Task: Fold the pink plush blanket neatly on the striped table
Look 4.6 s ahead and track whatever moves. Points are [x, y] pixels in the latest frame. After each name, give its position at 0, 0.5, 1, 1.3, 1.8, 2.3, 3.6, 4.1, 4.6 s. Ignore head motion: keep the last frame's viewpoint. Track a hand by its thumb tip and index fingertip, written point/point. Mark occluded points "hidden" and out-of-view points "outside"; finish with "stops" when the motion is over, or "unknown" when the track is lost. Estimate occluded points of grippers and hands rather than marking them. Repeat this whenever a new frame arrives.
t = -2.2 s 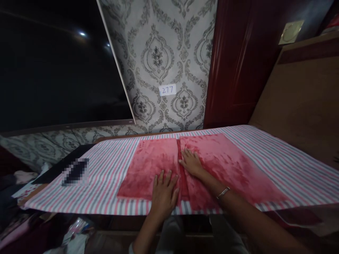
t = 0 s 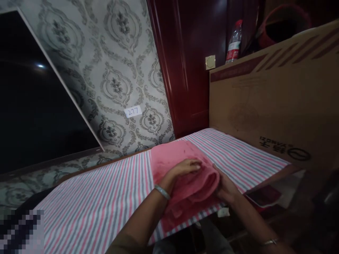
pink plush blanket: [183, 180] [181, 180] [187, 176] [191, 174] [190, 173] [155, 185] [148, 191] [148, 189] [150, 177]
left hand: [202, 168]/[204, 163] [155, 162]/[151, 159] unknown
right hand: [207, 163]/[199, 166] [192, 157]/[189, 144] unknown

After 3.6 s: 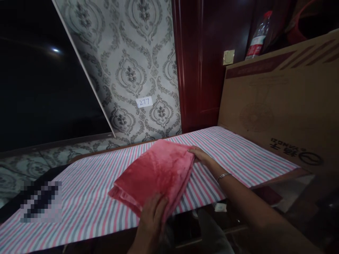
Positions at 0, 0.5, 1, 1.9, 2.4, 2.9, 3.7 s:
pink plush blanket: [156, 175] [160, 170] [159, 163] [162, 169] [162, 173] [162, 175] [161, 172]
left hand: [159, 213]/[165, 200] [114, 151]/[113, 138] [122, 184]/[130, 174] [154, 156]/[153, 147] [155, 156]/[150, 152] [149, 154]/[142, 151] [137, 151]/[131, 155]
right hand: [185, 150]/[184, 148] [194, 125]/[190, 123] [191, 166]/[193, 163] [163, 153]/[165, 144] [166, 160]/[167, 151] stops

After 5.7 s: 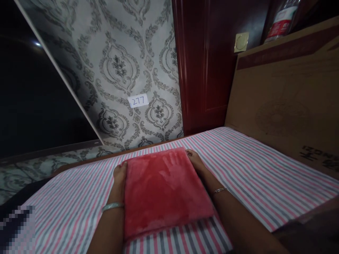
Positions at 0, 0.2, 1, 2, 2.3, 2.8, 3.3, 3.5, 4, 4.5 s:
pink plush blanket: [163, 189] [163, 190] [164, 188] [160, 185] [160, 189] [161, 191] [157, 192] [157, 192] [157, 191] [161, 192]

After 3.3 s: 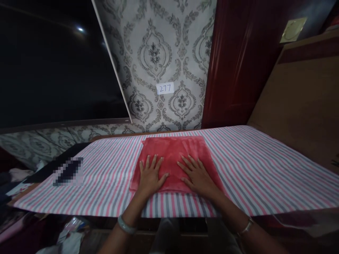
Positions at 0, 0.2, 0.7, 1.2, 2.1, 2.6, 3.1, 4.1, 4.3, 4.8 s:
left hand: [166, 172]/[162, 158] [166, 172]/[162, 158] [164, 173]/[161, 158] [166, 142]/[162, 138] [148, 141]/[146, 143] [144, 140]/[141, 142] [148, 140]/[148, 145] [148, 141]/[148, 143] [148, 141]/[147, 143] [161, 153]/[159, 142]
right hand: [181, 177]/[176, 163] [181, 175]/[177, 162] [188, 153]/[189, 144] [184, 141]/[186, 136] [185, 142]/[187, 138] [184, 143]/[186, 138] [184, 142]/[186, 138] [185, 142]/[187, 138] [186, 142]/[187, 138] [199, 167]/[197, 156]

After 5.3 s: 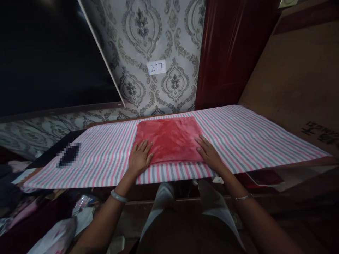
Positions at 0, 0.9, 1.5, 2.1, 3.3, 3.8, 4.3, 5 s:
pink plush blanket: [168, 140] [169, 140] [170, 141] [166, 141] [170, 142] [169, 141] [164, 150] [161, 157]
left hand: [152, 153]/[152, 143] [138, 161]/[139, 147] [137, 162]/[138, 147] [135, 160]/[136, 147] [136, 164]/[137, 150] [134, 161]/[139, 148] [130, 177]/[128, 173] [156, 173]/[152, 168]
right hand: [197, 148]/[195, 139] [201, 145]/[204, 133] [200, 146]/[201, 134] [200, 144]/[201, 135] [201, 147]/[203, 138] [201, 144]/[205, 132] unknown

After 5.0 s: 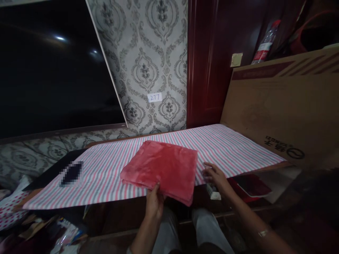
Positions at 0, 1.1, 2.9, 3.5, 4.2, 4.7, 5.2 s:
pink plush blanket: [163, 168] [160, 153] [170, 157] stops
left hand: [160, 182]/[156, 178] [132, 147]/[133, 145] [150, 166]/[145, 158] [149, 165]/[143, 158] [150, 166]/[147, 158] [150, 166]/[146, 158] [149, 169]/[146, 160]
right hand: [204, 166]/[201, 163] [181, 137]/[180, 128] [199, 177]/[193, 162] [201, 176]/[200, 166] [214, 173]/[212, 173] [200, 177]/[193, 164] [201, 178]/[194, 167]

